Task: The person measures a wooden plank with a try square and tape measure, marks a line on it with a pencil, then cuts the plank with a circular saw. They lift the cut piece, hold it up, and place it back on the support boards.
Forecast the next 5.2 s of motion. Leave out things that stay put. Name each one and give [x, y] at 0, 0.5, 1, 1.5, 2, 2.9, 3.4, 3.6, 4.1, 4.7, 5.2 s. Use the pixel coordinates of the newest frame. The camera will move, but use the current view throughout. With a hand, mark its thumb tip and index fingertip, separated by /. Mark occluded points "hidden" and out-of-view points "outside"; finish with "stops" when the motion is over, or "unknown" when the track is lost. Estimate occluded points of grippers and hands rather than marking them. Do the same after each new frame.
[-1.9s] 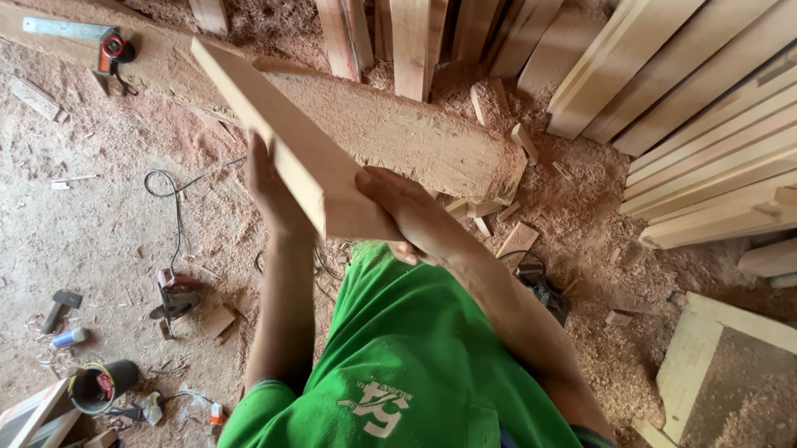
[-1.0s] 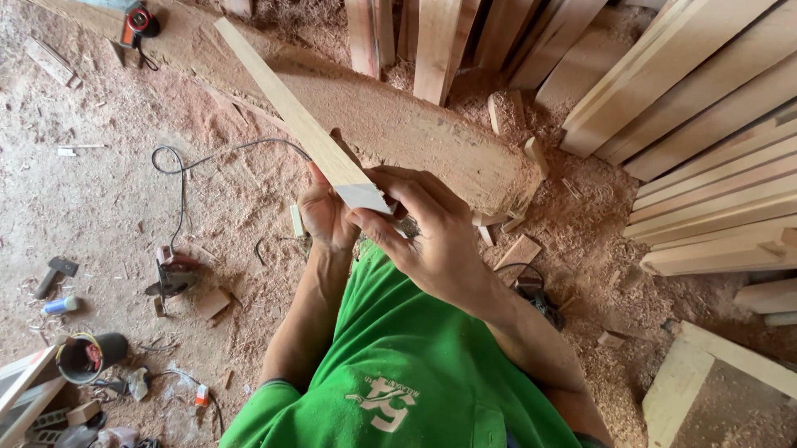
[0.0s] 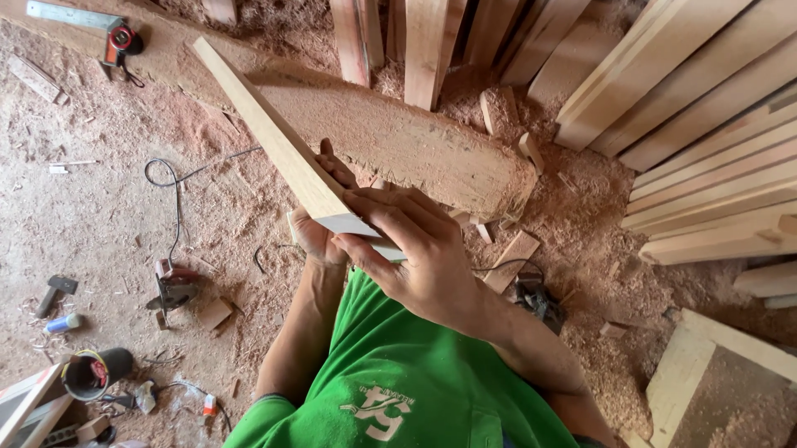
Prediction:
pale wooden plank: [293, 156] [293, 152] [296, 136] [303, 114] [326, 125] [358, 108] [336, 114] [321, 106] [320, 89] [270, 52] [250, 42]
left hand: [318, 192]/[326, 141] [302, 190]/[334, 140] [329, 171]/[351, 125] [306, 120]/[333, 96] [281, 80]/[332, 63] [262, 115]/[315, 88] [302, 114]/[328, 85] [289, 103]/[326, 88] [280, 68]/[300, 71] [268, 64]/[297, 26] [159, 57]/[229, 6]
right hand: [338, 244]/[348, 205] [348, 242]/[359, 199] [368, 217]/[384, 168] [335, 127]/[361, 86] [516, 234]/[516, 185] [525, 144]/[533, 134] [532, 148]/[554, 128] [539, 150]/[533, 133] [492, 116]/[483, 115] [457, 84]/[472, 70] [251, 10]/outside

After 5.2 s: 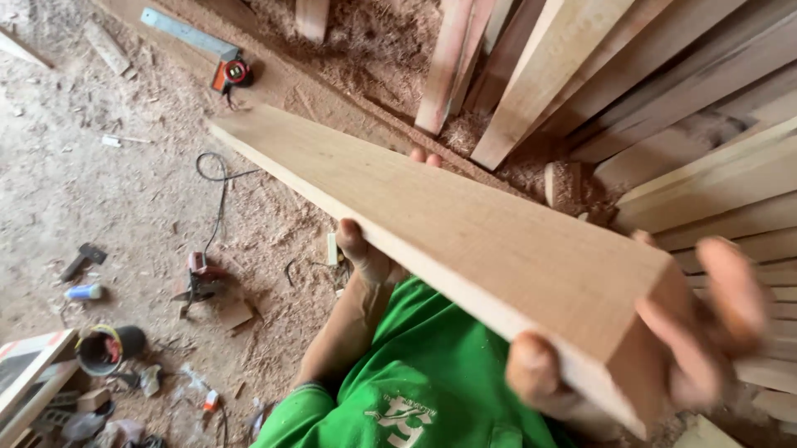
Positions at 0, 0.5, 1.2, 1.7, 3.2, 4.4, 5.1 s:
pale wooden plank: [442, 230] [452, 235] [406, 168] outside [449, 208] stops
try square with orange handle: [205, 44] [205, 44] [205, 44] [205, 44] [205, 44] [164, 7] [542, 277]
black pencil: hidden hidden hidden hidden hidden [411, 275] [525, 324]
left hand: [349, 227]/[404, 152] [335, 246]/[428, 161] [356, 173]/[371, 132] [445, 121]/[410, 14] [401, 294]/[406, 279] [206, 32]/[192, 26] [479, 315]/[502, 291]
right hand: [541, 332]/[655, 300] [622, 329]/[639, 335] [610, 264]/[634, 241] [505, 242]/[506, 227] unknown

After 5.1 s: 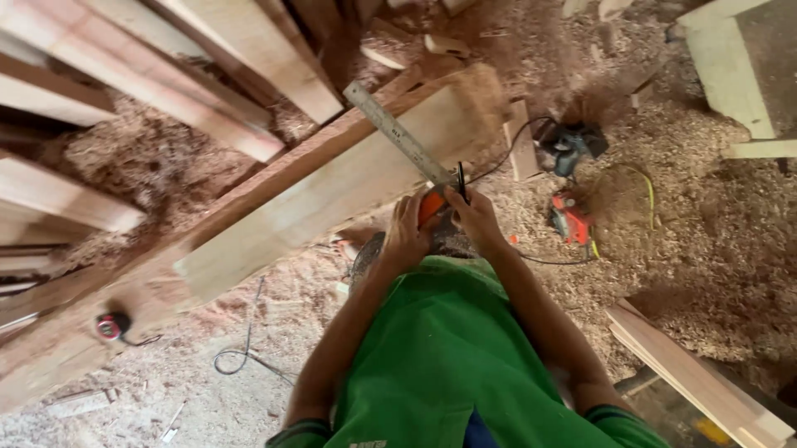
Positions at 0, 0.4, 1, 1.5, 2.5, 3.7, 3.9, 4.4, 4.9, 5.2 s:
pinkish wooden plank: [149, 77] [149, 77] [149, 77] [149, 77] [149, 77] [106, 57] [152, 124] [227, 195] [270, 174] [279, 157]
try square with orange handle: [411, 149] [462, 105] [458, 82] [437, 80] [425, 118] [382, 103] [387, 110] [340, 114] [349, 113] [360, 118]
black pencil: [462, 180] [499, 139] [491, 127] [487, 73] hidden hidden hidden hidden hidden hidden
left hand: [439, 215]/[426, 182] [467, 181]/[467, 123] [473, 177]/[473, 123] [472, 185]/[468, 123] [428, 180]/[420, 149] outside [22, 74]/outside [178, 212]/[169, 203] [283, 197]/[266, 177] [298, 184]/[288, 157]
right hand: [439, 174]/[437, 190] [475, 127]/[463, 136] [466, 118]/[459, 136] [457, 44]/[451, 41] [718, 316]/[639, 288] [381, 160]/[385, 163] [387, 164]/[388, 163] [356, 164]/[362, 162] [371, 158]/[375, 161] [383, 180]/[380, 160]

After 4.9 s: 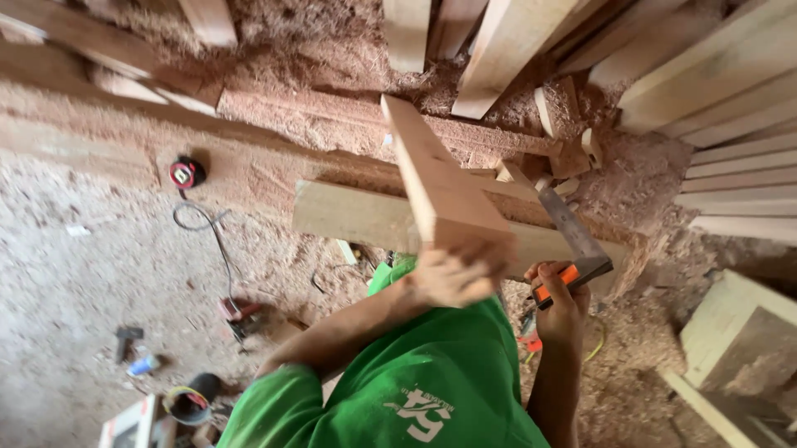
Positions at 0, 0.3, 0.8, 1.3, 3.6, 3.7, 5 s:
pinkish wooden plank: [438, 180] [460, 177] [456, 175] [412, 71] hidden hidden hidden
try square with orange handle: [577, 239] [578, 247] [576, 250] [584, 273] [575, 431] [574, 437] outside
left hand: [494, 274]/[507, 261] [517, 280]/[540, 267] [508, 262]/[518, 257] [483, 47]/[488, 23] [536, 440]/[538, 429] [548, 445]/[540, 439] outside
right hand: [548, 271]/[547, 274] [537, 290]/[550, 275] [543, 278]/[545, 278] [527, 287]/[534, 296] outside outside outside

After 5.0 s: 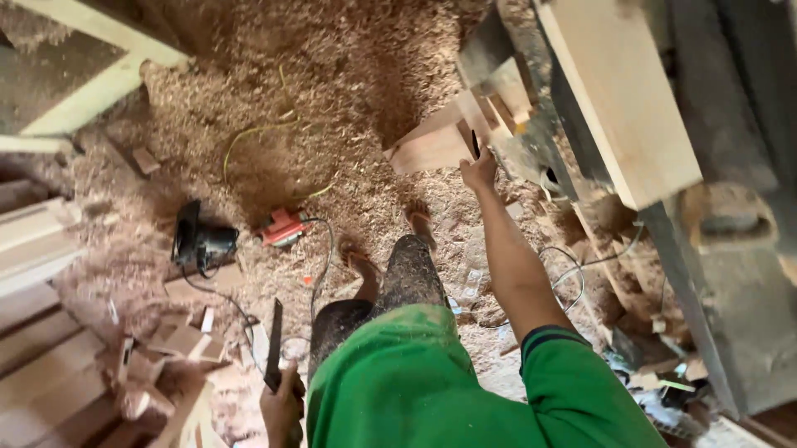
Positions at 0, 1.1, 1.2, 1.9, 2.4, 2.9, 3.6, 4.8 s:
wooden plank with a dark knot: [438, 139] [470, 127] [468, 125] [390, 185] [314, 419] [307, 426] outside outside
try square with orange handle: [274, 355] [333, 341] [335, 350] [359, 403] outside outside outside outside
black pencil: [474, 146] [480, 112] [473, 109] [360, 204] outside [276, 406] outside outside
left hand: [290, 359]/[294, 380] [349, 355]/[357, 376] [353, 361]/[361, 379] [377, 400]/[387, 405] outside outside outside outside
right hand: [452, 145]/[475, 130] [479, 124]/[487, 93] [470, 119]/[485, 85] [359, 216]/[355, 198] [319, 437]/outside [282, 428]/[263, 406] outside outside

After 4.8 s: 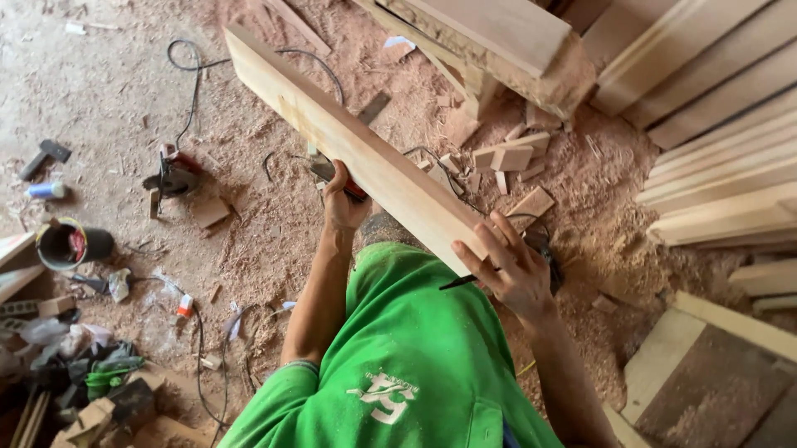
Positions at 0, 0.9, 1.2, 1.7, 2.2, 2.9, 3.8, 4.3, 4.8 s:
wooden plank with a dark knot: [361, 156] [393, 103] [419, 70] outside outside outside outside outside hidden
try square with orange handle: [364, 118] [339, 105] [346, 62] [378, 104] outside [553, 47] [567, 33] [561, 41] outside
black pencil: [463, 280] [523, 242] [534, 195] hidden hidden [542, 241] [621, 7] outside [400, 365]
left hand: [333, 149]/[357, 137] [360, 91]/[362, 100] [380, 73]/[368, 45] [401, 125]/[393, 125] outside outside outside outside outside
right hand: [482, 244]/[456, 242] [492, 221]/[493, 216] [517, 159]/[519, 162] outside [490, 232]/[484, 247] [536, 214]/[519, 226] outside outside [399, 353]/[396, 357]

